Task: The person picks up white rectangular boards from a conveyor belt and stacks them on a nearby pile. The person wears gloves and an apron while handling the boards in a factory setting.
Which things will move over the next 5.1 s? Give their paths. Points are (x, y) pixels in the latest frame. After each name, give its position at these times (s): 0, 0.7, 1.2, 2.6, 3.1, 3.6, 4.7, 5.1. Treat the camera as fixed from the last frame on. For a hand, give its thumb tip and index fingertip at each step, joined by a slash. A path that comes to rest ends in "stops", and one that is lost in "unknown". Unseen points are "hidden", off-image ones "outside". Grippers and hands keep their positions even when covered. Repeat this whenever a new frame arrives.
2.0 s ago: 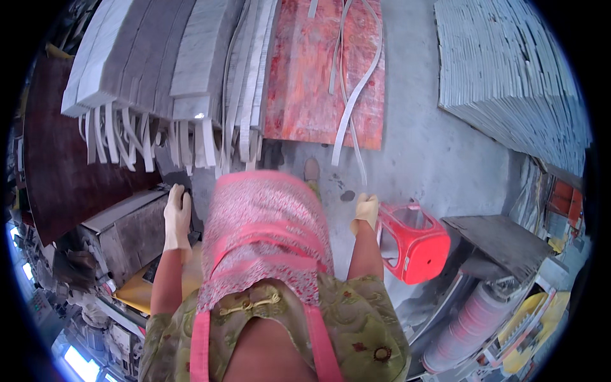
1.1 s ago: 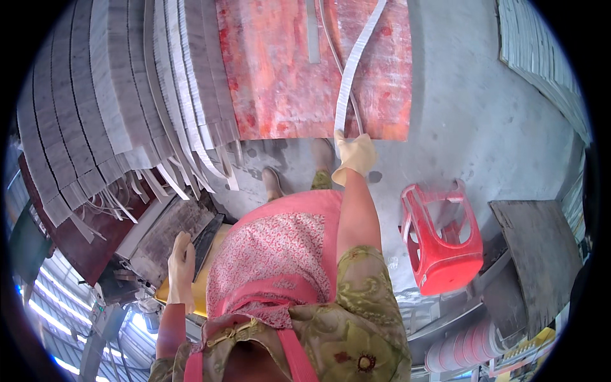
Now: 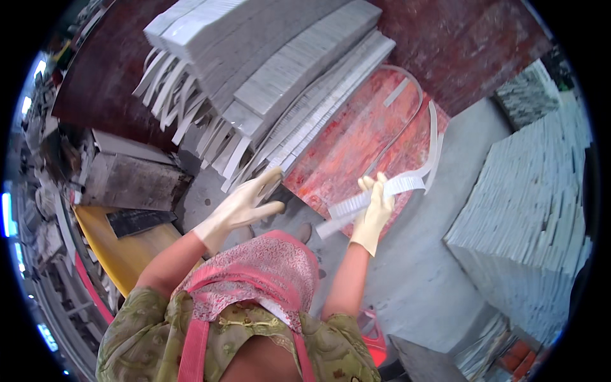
long white flexible strip: (401, 184) (280, 196) (319, 205) (316, 180) (261, 31) outside outside outside
left hand: (279, 207)/(275, 171) (235, 221)/(239, 182) (231, 233)/(246, 201) (192, 203)/(196, 185) (169, 156)/(152, 129) (163, 56)/(155, 46) (135, 277)/(133, 275) (130, 249)/(131, 245)
right hand: (380, 185)/(380, 176) (247, 202)/(251, 185) (388, 199)/(380, 177) (427, 154)/(418, 145) unknown

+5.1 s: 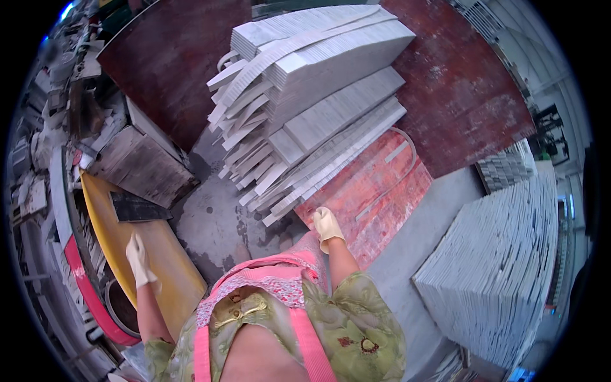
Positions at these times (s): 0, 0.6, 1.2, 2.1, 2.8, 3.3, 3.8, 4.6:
left hand: (137, 236)/(136, 232) (330, 62)/(333, 48) (333, 55)/(341, 42) (335, 57)/(345, 43) (276, 174)/(277, 168) (91, 281)/(86, 283) (100, 284)/(95, 288) (70, 248)/(75, 246)
right hand: (316, 215)/(315, 214) (351, 238)/(347, 242) (377, 117)/(382, 108) (358, 132)/(367, 130) (323, 218)/(322, 219) (232, 194)/(238, 199) (79, 239)/(74, 228) (65, 240)/(74, 243)

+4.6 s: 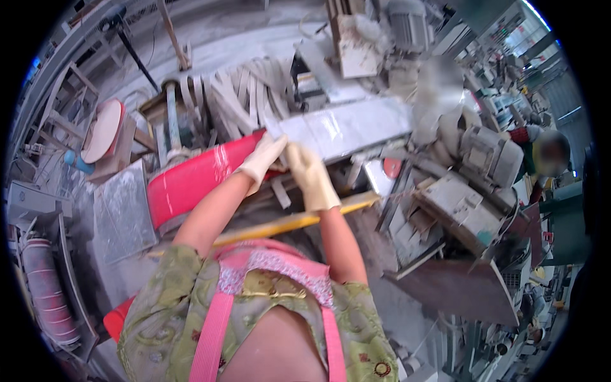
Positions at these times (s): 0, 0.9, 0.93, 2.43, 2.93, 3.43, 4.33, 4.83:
small stack of white marble tiles: (275, 134) (289, 130) (287, 130) (292, 108) (308, 122) (314, 116) (285, 120) (324, 300)
white marble tile: hidden (320, 128) (320, 128) (354, 116) (342, 121) (315, 127) hidden hidden
left hand: (283, 138)/(285, 135) (299, 132)/(280, 136) (296, 132)/(278, 135) (315, 117)/(291, 111) (319, 127)/(291, 124) (320, 126)/(301, 122) (284, 108)/(286, 108) (331, 296)/(329, 288)
right hand: (294, 147)/(289, 154) (312, 145)/(336, 130) (312, 144)/(334, 129) (337, 133)/(352, 126) (353, 126)/(346, 131) (320, 149)/(328, 142) (278, 362)/(278, 359) outside

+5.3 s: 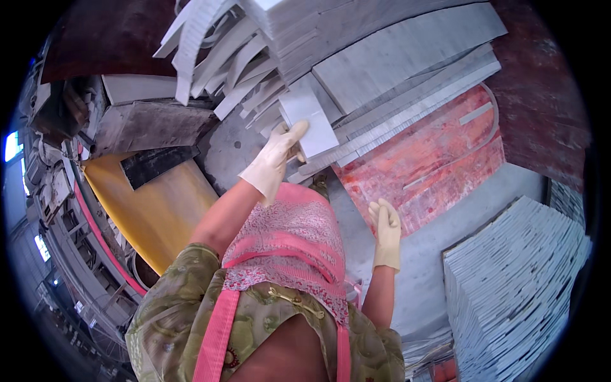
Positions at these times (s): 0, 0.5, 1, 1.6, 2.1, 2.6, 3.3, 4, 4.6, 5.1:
small stack of white marble tiles: (309, 120) (317, 101) (315, 93) (318, 105) (318, 104) (317, 105) (328, 93) (310, 101) (323, 108) (331, 106)
white marble tile: hidden hidden hidden (371, 99) (323, 143) (326, 140) (332, 131) (341, 147) (331, 146) (338, 138)
left hand: (305, 123)/(309, 129) (318, 106)/(316, 107) (320, 108)/(309, 124) (311, 112)/(317, 116) (319, 114)/(319, 117) (321, 121)/(321, 122) (323, 99)/(323, 108) (310, 100)/(312, 111) (321, 107)/(310, 115) (326, 108)/(306, 109)
right hand: (383, 207)/(380, 201) (359, 159)/(361, 152) (316, 127)/(329, 94) (364, 120)/(388, 101) (332, 142)/(327, 138) (338, 130)/(328, 130) (349, 122)/(332, 122) (353, 150)/(335, 148) (348, 135)/(333, 137) (347, 129)/(336, 132)

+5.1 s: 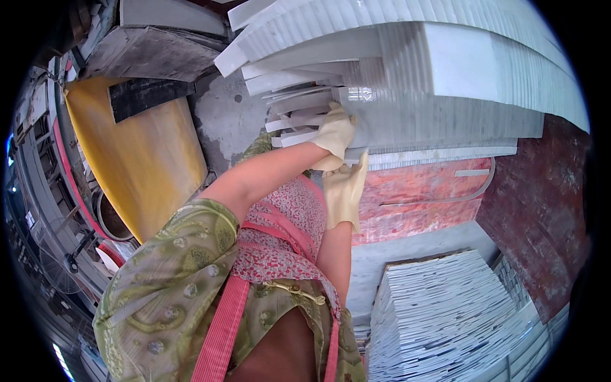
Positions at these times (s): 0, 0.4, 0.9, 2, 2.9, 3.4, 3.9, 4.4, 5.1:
white marble tile: (354, 155) (355, 157) (357, 158) (354, 154) (358, 154) (359, 155) (358, 154) (358, 156) (359, 193)
left hand: (354, 117)/(332, 105) (356, 124)/(344, 114) (354, 120)/(334, 112) (351, 116)/(333, 111) (353, 117)/(334, 115) (349, 103)/(331, 83) (349, 103)/(333, 86) (349, 102)/(335, 98) (330, 129)/(334, 128)
right hand: (368, 153)/(354, 145) (372, 153)/(356, 145) (370, 155)/(355, 146) (368, 152)/(355, 144) (380, 151)/(362, 143) (380, 152)/(363, 144) (380, 151)/(363, 142) (379, 151)/(362, 143) (371, 205)/(353, 189)

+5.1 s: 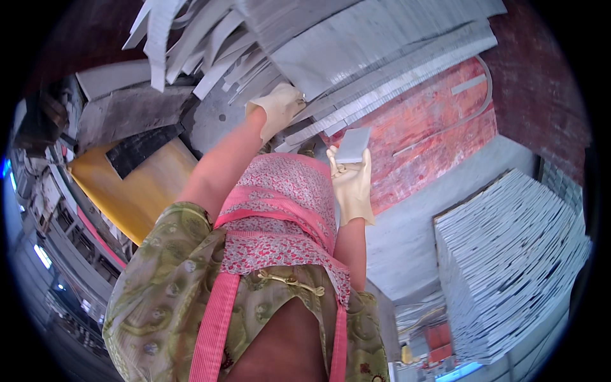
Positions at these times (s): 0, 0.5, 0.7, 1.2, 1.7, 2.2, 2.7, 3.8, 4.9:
white marble tile: (352, 146) (361, 151) (370, 147) (255, 134) (139, 203) (115, 231) (101, 220) (90, 212) (77, 207)
white marble tile: hidden hidden hidden hidden hidden hidden (71, 229) (73, 214) (69, 215)
left hand: (297, 100)/(302, 98) (295, 98)/(292, 105) (324, 127)/(318, 139) (246, 135)/(270, 128) (137, 207)/(143, 190) (117, 233)/(119, 217) (100, 228)/(100, 217) (89, 216)/(93, 209) (84, 192)/(81, 198)
right hand: (369, 151)/(346, 145) (374, 162)/(354, 153) (372, 161)/(363, 148) (261, 170)/(277, 126) (149, 216)/(143, 185) (117, 225)/(118, 221) (95, 210)/(99, 206) (81, 201)/(81, 195) (71, 201)/(73, 196)

